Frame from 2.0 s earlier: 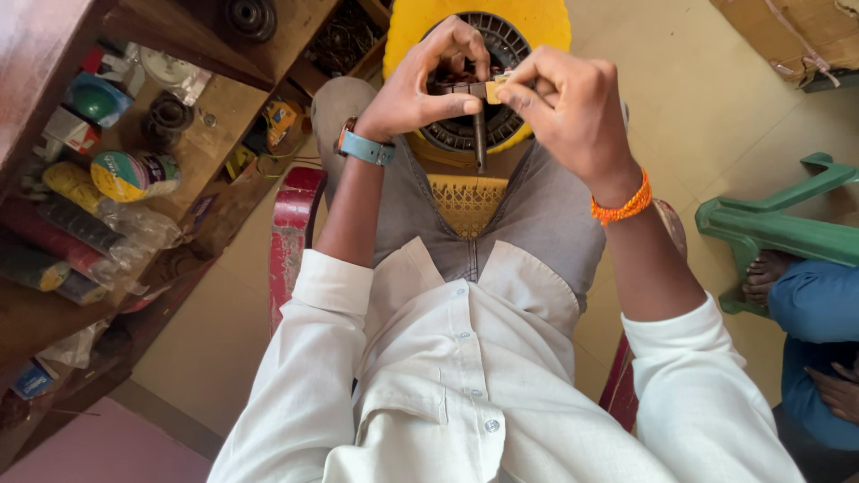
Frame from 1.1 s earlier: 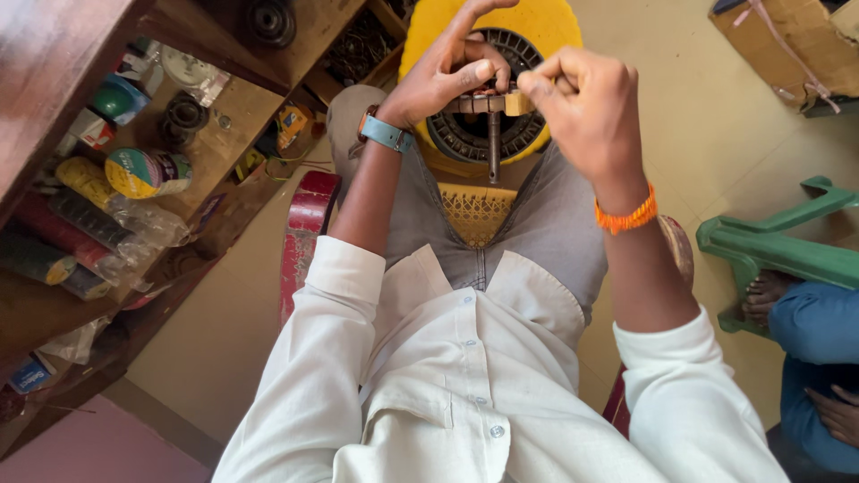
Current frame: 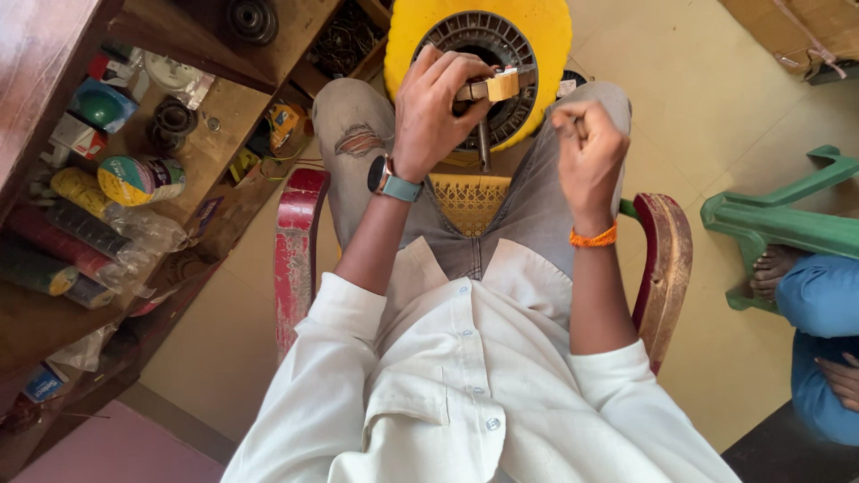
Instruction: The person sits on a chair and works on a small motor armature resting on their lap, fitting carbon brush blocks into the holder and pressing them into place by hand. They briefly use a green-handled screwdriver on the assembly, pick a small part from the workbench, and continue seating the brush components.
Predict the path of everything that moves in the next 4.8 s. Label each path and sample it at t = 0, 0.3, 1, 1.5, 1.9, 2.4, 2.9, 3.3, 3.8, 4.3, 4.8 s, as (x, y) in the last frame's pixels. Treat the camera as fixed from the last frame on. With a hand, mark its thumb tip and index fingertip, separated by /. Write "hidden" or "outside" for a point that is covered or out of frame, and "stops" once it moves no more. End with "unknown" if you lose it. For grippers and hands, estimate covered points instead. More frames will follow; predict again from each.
left hand: (483, 99)/(485, 71) (482, 100)/(482, 74) (482, 96)/(482, 71) (484, 93)/(480, 72) (484, 92)/(480, 70) (483, 98)/(481, 70) (472, 65)/(453, 48) (488, 76)/(475, 48) (493, 115)/(482, 72) (481, 98)/(483, 71) (483, 93)/(484, 67)
right hand: (554, 108)/(561, 116) (545, 78)/(562, 82) (555, 102)/(567, 102) (563, 64)/(576, 74) (512, 30)/(523, 29) (487, 6)/(496, 3) (497, 64)/(516, 64) (505, 107)/(516, 113) (494, 137)/(502, 146) (549, 77)/(556, 83) (521, 58)/(543, 58)

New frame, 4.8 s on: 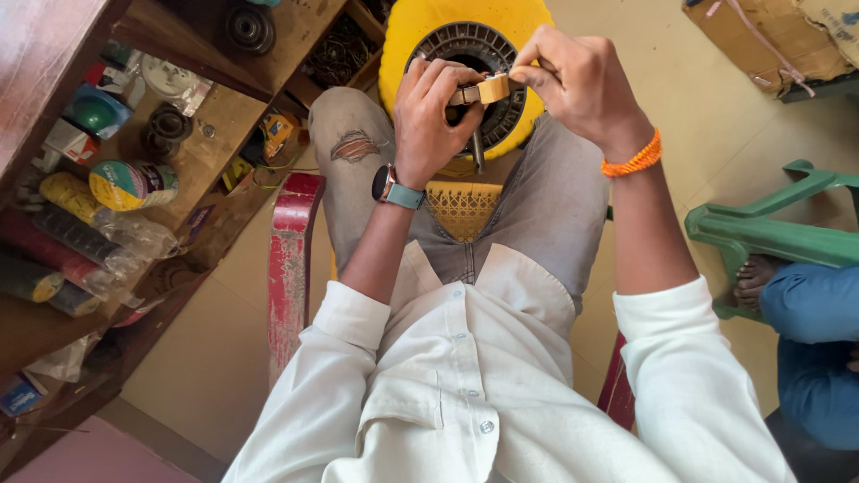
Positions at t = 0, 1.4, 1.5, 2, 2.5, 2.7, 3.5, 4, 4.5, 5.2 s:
left hand: (476, 102)/(476, 77) (468, 89)/(453, 69) (470, 95)/(457, 71) (474, 104)/(480, 62) (474, 103)/(476, 77) (474, 103)/(477, 76) (454, 72)/(439, 55) (476, 76)/(462, 57) (480, 108)/(479, 77) (479, 103)/(478, 80)
right hand: (511, 69)/(532, 69) (505, 107)/(520, 109) (509, 113)/(521, 120) (525, 128)/(528, 132) (511, 74)/(532, 75) (516, 79)/(539, 82) (465, 35)/(485, 24) (502, 99)/(519, 104) (497, 152)/(500, 159) (515, 66)/(539, 70)

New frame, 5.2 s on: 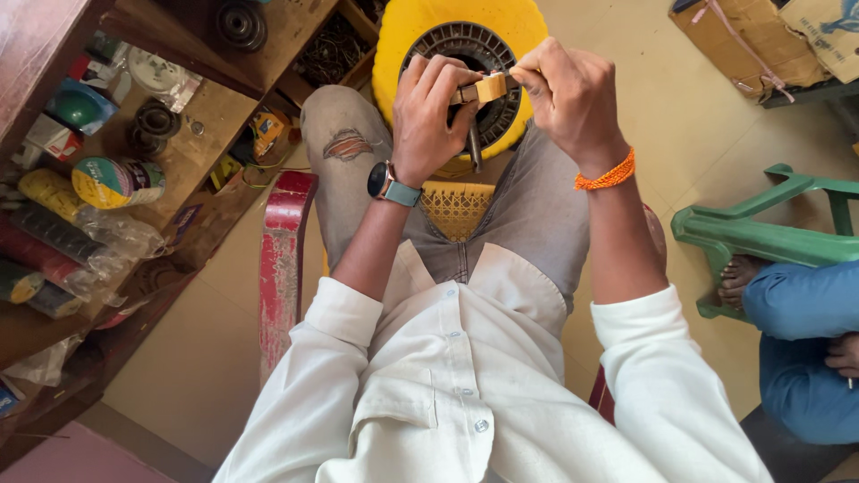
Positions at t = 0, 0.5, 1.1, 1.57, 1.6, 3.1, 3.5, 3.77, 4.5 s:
left hand: (473, 103)/(473, 79) (466, 91)/(442, 53) (468, 99)/(465, 67) (481, 107)/(473, 78) (480, 106)/(473, 79) (448, 57)/(471, 10) (457, 90)/(470, 31) (469, 103)/(474, 50) (472, 103)/(475, 78)
right hand: (510, 66)/(533, 70) (460, 28)/(476, 20) (495, 108)/(509, 116) (531, 120)/(535, 128) (536, 113)/(541, 123) (482, 40)/(499, 39) (502, 85)/(520, 92) (494, 113)/(509, 124) (541, 78)/(552, 92)

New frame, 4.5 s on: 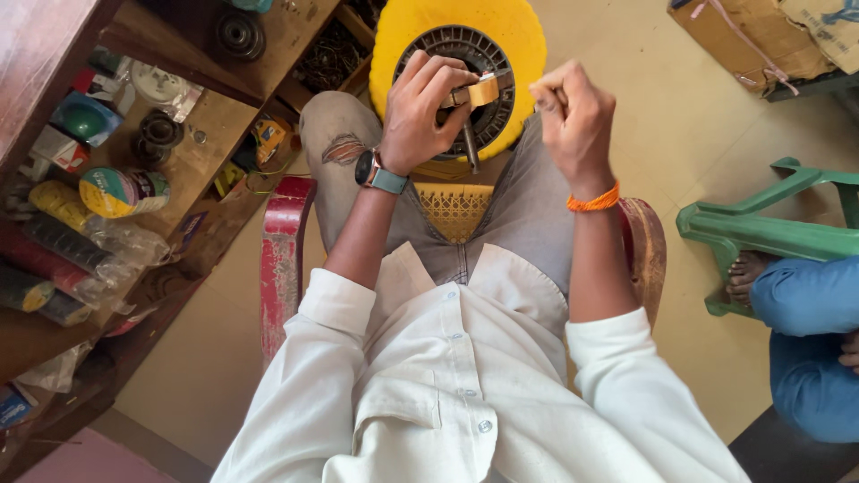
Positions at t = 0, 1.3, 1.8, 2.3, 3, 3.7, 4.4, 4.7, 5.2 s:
left hand: (467, 105)/(468, 80) (465, 114)/(453, 67) (469, 111)/(453, 44) (482, 114)/(469, 58) (468, 105)/(467, 75) (468, 103)/(467, 78) (442, 62)/(436, 30) (457, 68)/(442, 48) (473, 102)/(465, 72)
right hand: (534, 78)/(546, 92) (484, 92)/(506, 97) (468, 108)/(481, 117) (478, 126)/(490, 136) (519, 111)/(527, 123) (504, 70)/(524, 73) (462, 49)/(466, 46) (468, 40)/(472, 29) (468, 34)/(481, 45)

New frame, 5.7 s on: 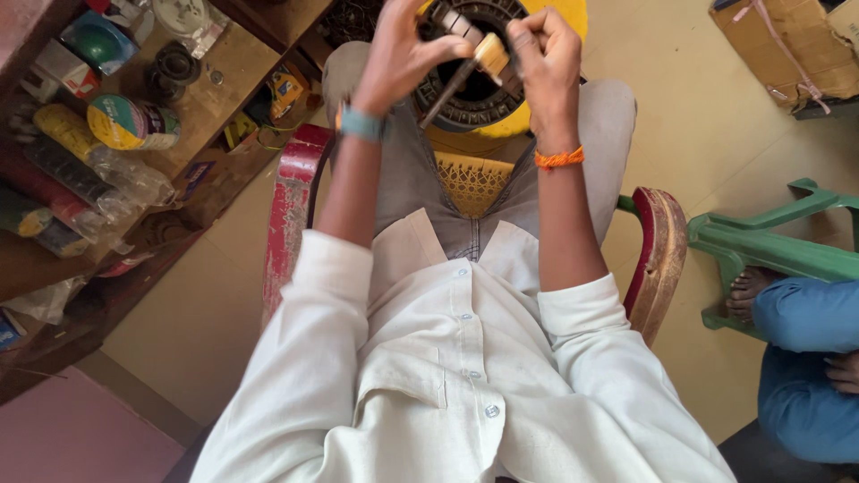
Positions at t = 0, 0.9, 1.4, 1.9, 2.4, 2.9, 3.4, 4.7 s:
motor armature with metal shaft: (474, 48) (486, 40) (464, 64) (470, 63) (471, 60) stops
left hand: (470, 48)/outside (472, 77)/(462, 21) (437, 88)/(462, 23) (460, 65)/(457, 32) (477, 78)/(474, 19) (481, 77)/(472, 41) (480, 71)/(468, 41) (478, 77)/(471, 31)
right hand: (511, 25)/(513, 39) (521, 97)/(526, 107) (500, 111)/(508, 121) (509, 116)/(518, 126) (520, 111)/(536, 98) (491, 52)/(500, 30) (474, 50)/(494, 33) (477, 51)/(487, 42)

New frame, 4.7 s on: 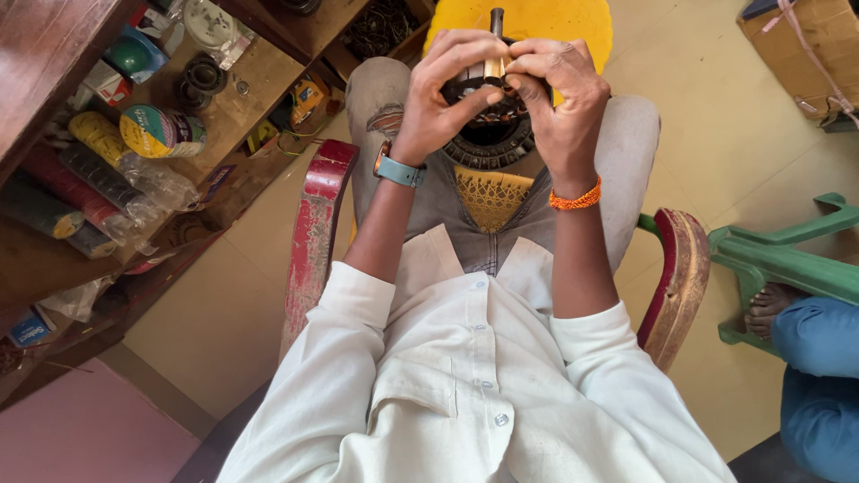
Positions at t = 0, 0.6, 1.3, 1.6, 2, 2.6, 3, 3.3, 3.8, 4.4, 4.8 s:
left hand: (503, 97)/(498, 53) (489, 89)/(488, 69) (489, 68)/(494, 53) (484, 96)/(482, 71) (507, 118)/(495, 51) (503, 92)/(497, 55) (505, 87)/(500, 57) (507, 88)/(503, 54) (477, 42)/outside (496, 79)/(506, 25) (502, 71)/(509, 27)
right hand: (503, 74)/(514, 64) (527, 87)/(522, 73) (559, 91)/(556, 84) (535, 122)/(551, 118) (512, 139)/(523, 120) (527, 130)/(530, 128) (536, 52)/(550, 51) (530, 28)/(528, 25) (497, 10)/outside (506, 91)/(518, 90) (522, 87)/(530, 95)

